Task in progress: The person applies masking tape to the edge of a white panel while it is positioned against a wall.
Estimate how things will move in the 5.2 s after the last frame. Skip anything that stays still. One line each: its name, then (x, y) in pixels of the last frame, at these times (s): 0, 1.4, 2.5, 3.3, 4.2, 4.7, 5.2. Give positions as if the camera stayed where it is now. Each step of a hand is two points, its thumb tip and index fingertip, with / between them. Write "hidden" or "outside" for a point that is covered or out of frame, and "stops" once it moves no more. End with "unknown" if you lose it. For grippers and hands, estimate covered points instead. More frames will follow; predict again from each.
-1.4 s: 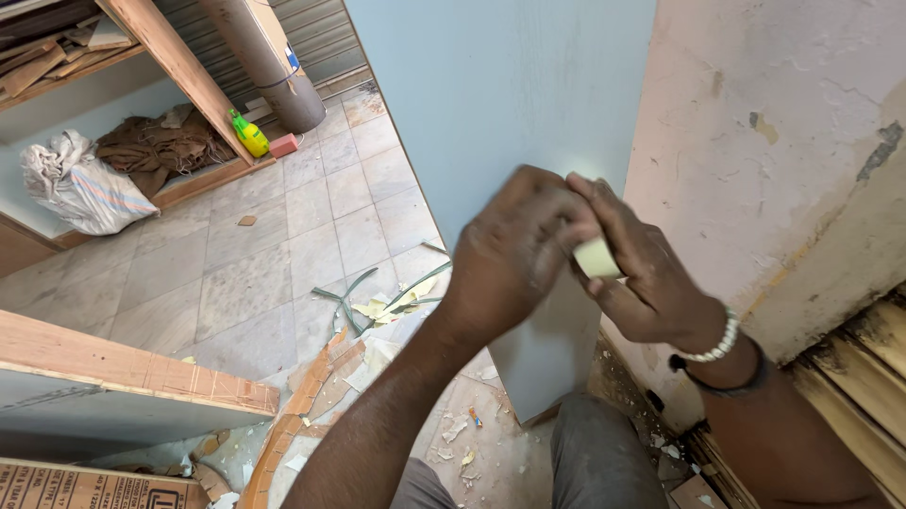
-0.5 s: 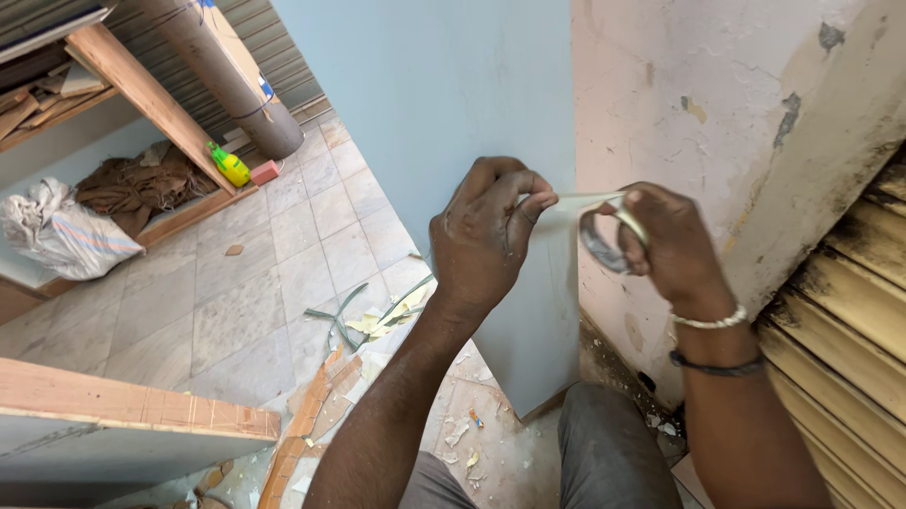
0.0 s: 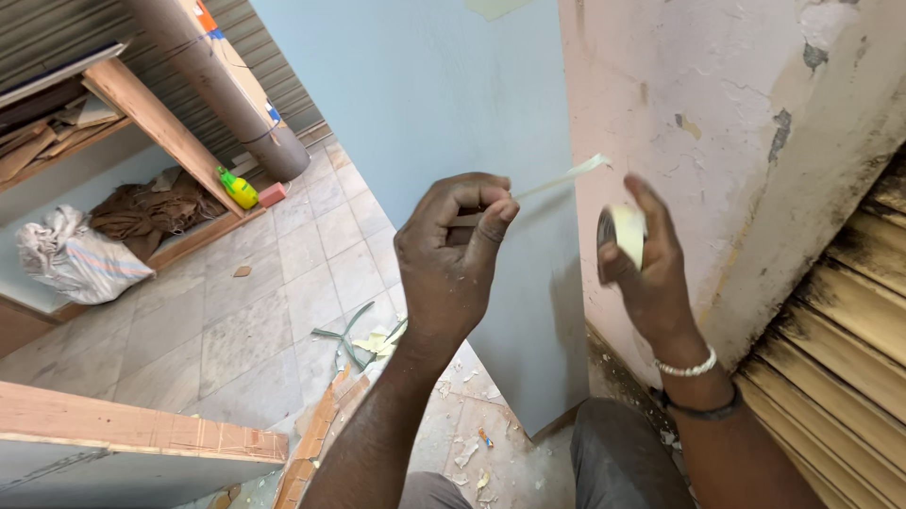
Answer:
masking tape roll: (621, 238) (388, 399) (456, 426) (547, 342) (634, 75) (614, 79) hidden
pale blue-white laminated panel: (453, 141) (453, 141) (453, 141) (453, 141) (481, 188) (465, 164) (466, 160)
masking tape strip: (561, 178) hidden (404, 443) (554, 318) (587, 63) (574, 56) (586, 55)
left hand: (509, 199)/(501, 199) (383, 458)/(370, 455) (370, 462)/(362, 462) (518, 342)/(506, 337) (466, 182)/(354, 152) (468, 177)/(364, 148) (468, 182)/(364, 148)
right hand: (614, 247)/(638, 187) (395, 425)/(348, 372) (444, 411)/(440, 429) (571, 327)/(544, 311) (553, 76)/(578, 72) (552, 76)/(584, 54) (523, 89)/(523, 98)

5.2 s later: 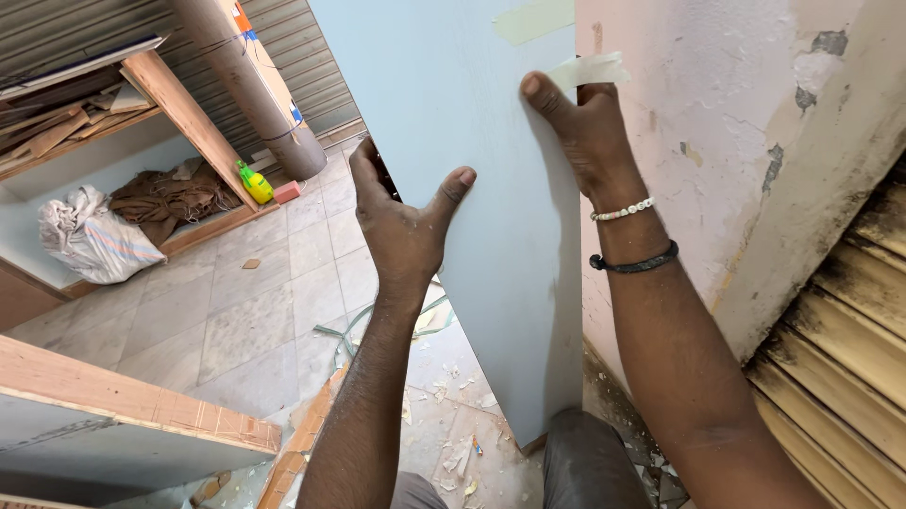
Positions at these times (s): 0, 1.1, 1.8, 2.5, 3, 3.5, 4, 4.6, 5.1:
masking tape roll: hidden hidden hidden (623, 250) (535, 382) (540, 424) (553, 414) (608, 366) (630, 301)
pale blue-white laminated panel: (474, 156) (493, 131) stops
masking tape strip: (587, 69) (557, 75) (567, 76) (555, 85) stops
masking tape strip: hidden hidden hidden hidden hidden hidden (526, 400) (559, 366) (596, 299)
left hand: (474, 170)/(385, 133) (571, 193)/(558, 108) (590, 205)/(564, 110) (563, 328)/(529, 263) (538, 397)/(527, 383) (522, 403)/(513, 401) (500, 398)/(488, 397) (507, 387)/(489, 384) (543, 319)/(540, 311)
right hand: (529, 92)/(531, 104) (581, 54)/(558, 61) (548, 70)/(529, 87) (605, 239)/(645, 189) (558, 413)/(539, 352) (549, 445)/(527, 388) (549, 400)/(537, 404) (603, 358)/(597, 331) (607, 303)/(618, 281)

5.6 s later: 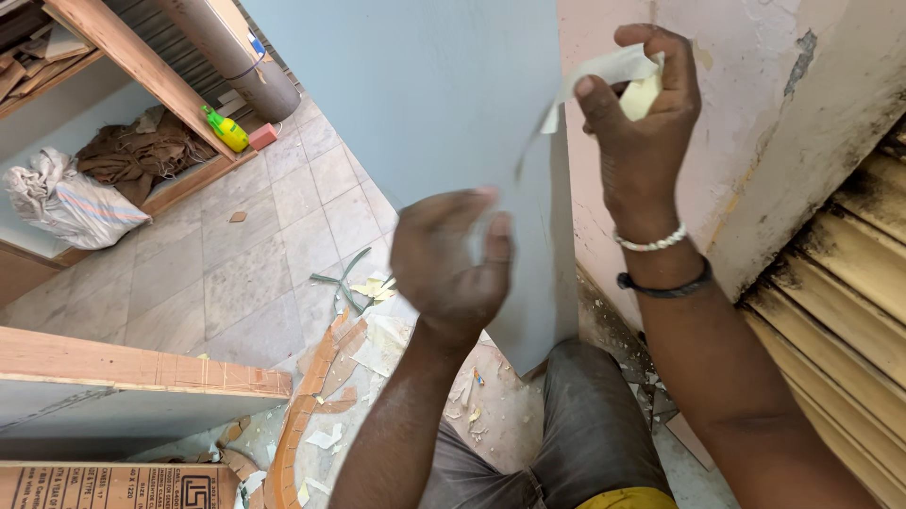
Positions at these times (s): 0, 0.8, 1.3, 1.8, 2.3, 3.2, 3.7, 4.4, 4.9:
masking tape roll: (638, 93) (581, 74) (604, 57) hidden hidden hidden hidden (618, 163) (564, 275)
masking tape strip: (595, 71) (550, 40) (546, 51) (566, 38) (536, 54) (528, 64) (529, 63) (528, 77) (528, 77)
left hand: (502, 217)/(484, 198) (522, 158)/(494, 131) (529, 164)/(497, 124) (539, 150)/(526, 98) (536, 184)/(522, 105) (537, 180)/(521, 104) (539, 181)/(528, 105) (529, 174)/(517, 112) (580, 299)/(564, 267)
right hand: (580, 78)/(620, 42) (543, 67)/(586, 20) (528, 73)/(533, 21) (594, 40)/(542, 22) (559, 28)/(539, 39) (513, 20)/(491, 28) (530, 27)/(505, 31) (665, 151)/(616, 129) (598, 311)/(571, 238)

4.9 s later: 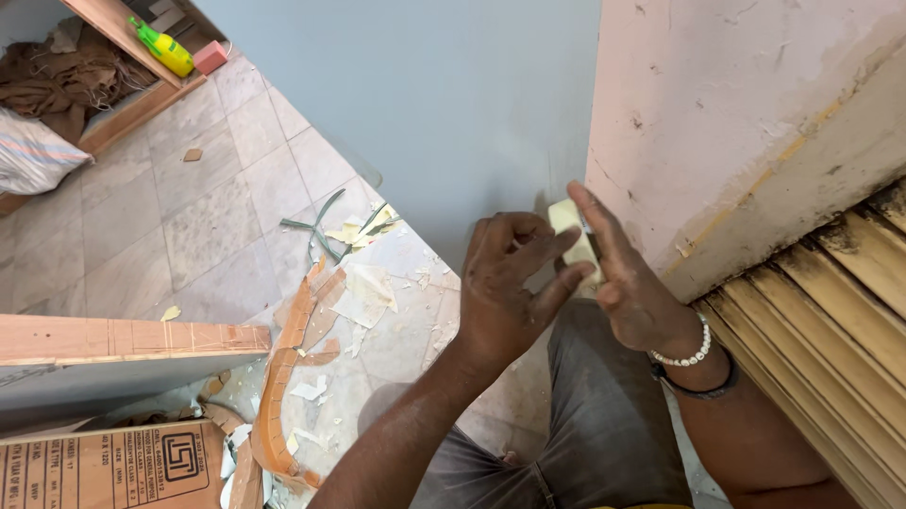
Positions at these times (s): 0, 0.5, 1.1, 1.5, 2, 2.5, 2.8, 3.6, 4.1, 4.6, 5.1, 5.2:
masking tape roll: (573, 240) (567, 267) (621, 243) (639, 140) (659, 38) (671, 33) (631, 51) (637, 58) (642, 46) hidden hidden hidden
pale blue-white laminated panel: (446, 106) (446, 106) (446, 106) (446, 106) (446, 106) (446, 106) (446, 106) (406, 57) (419, 51) (424, 67) (429, 58) (435, 57)
masking tape strip: hidden (528, 249) (588, 206) (600, 136) (595, 39) (598, 38) (597, 36) (580, 40) (586, 40) (557, 57) stops
left hand: (593, 271)/(574, 231) (484, 218)/(479, 224) (541, 253)/(520, 250) (513, 177)/(514, 166) (531, 127)/(501, 82) (552, 141)/(513, 90) (554, 148)/(511, 94) (435, 211)/(384, 189) (459, 216)/(433, 196) (464, 224)/(442, 203) stops
right hand: (618, 289)/(582, 192) (571, 262)/(542, 247) (617, 240)/(621, 169) (604, 166)/(614, 100) (593, 38)/(604, 35) (576, 37)/(615, 29) (579, 51)/(581, 55) (543, 54)/(530, 79) (496, 111)/(537, 23) (614, 1)/(589, 22) (598, 1)/(561, 2) (591, 5)/outside

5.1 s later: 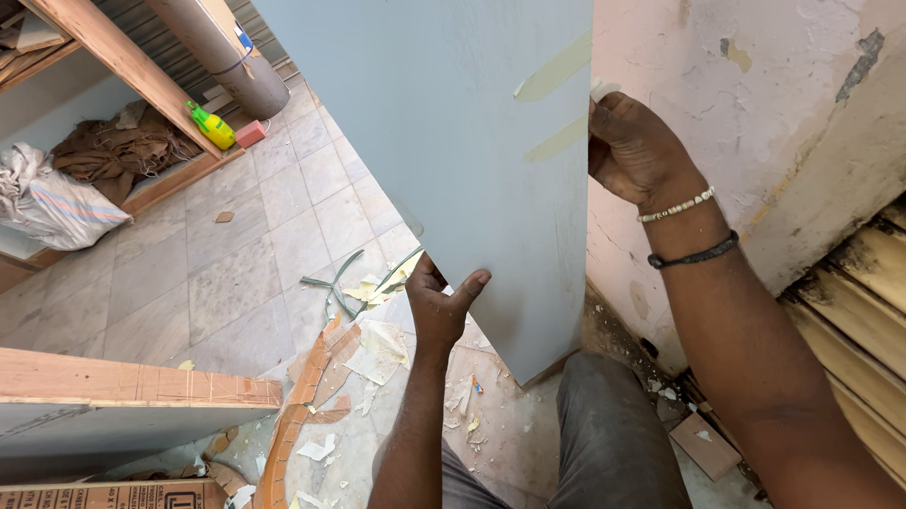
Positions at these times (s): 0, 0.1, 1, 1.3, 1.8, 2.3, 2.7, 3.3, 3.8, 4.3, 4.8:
masking tape roll: hidden hidden (626, 113) (613, 94) (616, 180) (619, 252) (628, 257) (628, 231) (610, 122) (616, 322) (629, 308)
pale blue-white laminated panel: (460, 141) (465, 141) (484, 176) (475, 181) (439, 173) (439, 161) (464, 170) (455, 168) (466, 148) (455, 163) (455, 163)
left hand: (487, 272)/(465, 254) (487, 271)/(465, 255) (488, 268)/(465, 252) (489, 268)/(468, 253) (486, 281)/(466, 261) (481, 285)/(464, 266) (478, 284)/(463, 269) (475, 284)/(459, 279) (478, 278)/(463, 259) (622, 351)/(599, 309) (582, 309)/(573, 308)
right hand: (591, 103)/(562, 102) (586, 106)/(550, 98) (617, 97)/(563, 98) (582, 124)/(550, 106) (588, 140)/(572, 109) (549, 239)/(574, 198) (577, 247)/(591, 232) (582, 223)/(581, 231) (592, 166)/(566, 146) (650, 369)/(618, 287) (624, 330)/(607, 303)

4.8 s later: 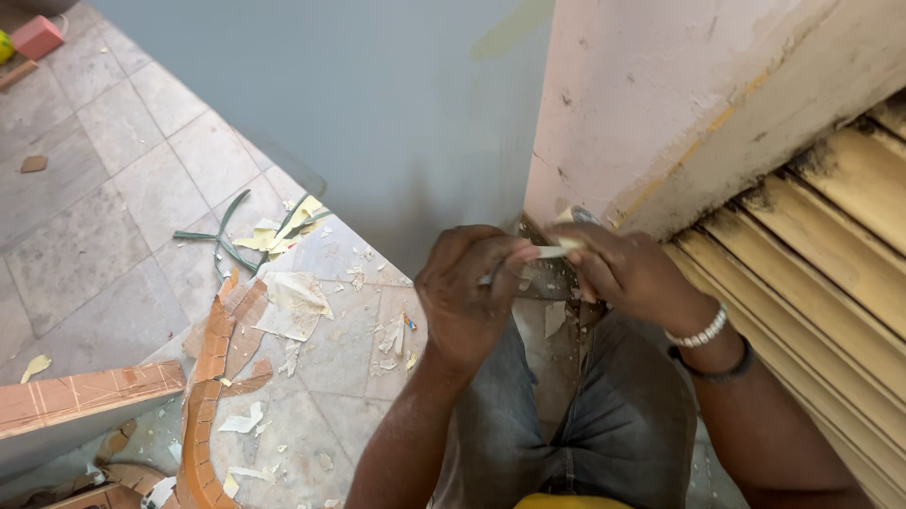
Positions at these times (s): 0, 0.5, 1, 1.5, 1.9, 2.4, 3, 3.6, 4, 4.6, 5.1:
masking tape roll: (572, 233) (610, 223) (577, 203) (577, 166) (585, 152) (587, 105) (573, 101) (551, 65) (549, 77) (547, 96) (539, 97)
pale blue-white laminated panel: (375, 106) (375, 106) (375, 106) (375, 106) (375, 106) (375, 106) (375, 106) (337, 60) (340, 71) (380, 86) (384, 78)
masking tape strip: (549, 252) (599, 235) (591, 215) (565, 116) (564, 126) (560, 88) (554, 77) (546, 77) (533, 82) (521, 82) (510, 92)
left hand: (530, 245)/(519, 245) (580, 281)/(567, 280) (518, 224)/(510, 217) (499, 172)/(501, 138) (528, 178)/(519, 127) (543, 185)/(496, 122) (549, 191)/(488, 119) (391, 207)/(353, 179) (392, 215)/(367, 192) (397, 206)/(368, 174) (399, 207)/(369, 174)
right hand: (569, 258)/(546, 230) (637, 204)/(604, 207) (580, 221)/(581, 149) (673, 148)/(596, 103) (549, 163)/(579, 103) (548, 84)/(551, 88) (536, 81)/(550, 81) (511, 95)/(507, 99) (501, 96)/(501, 88) (558, 65)/(543, 58) (529, 49)/(521, 55)

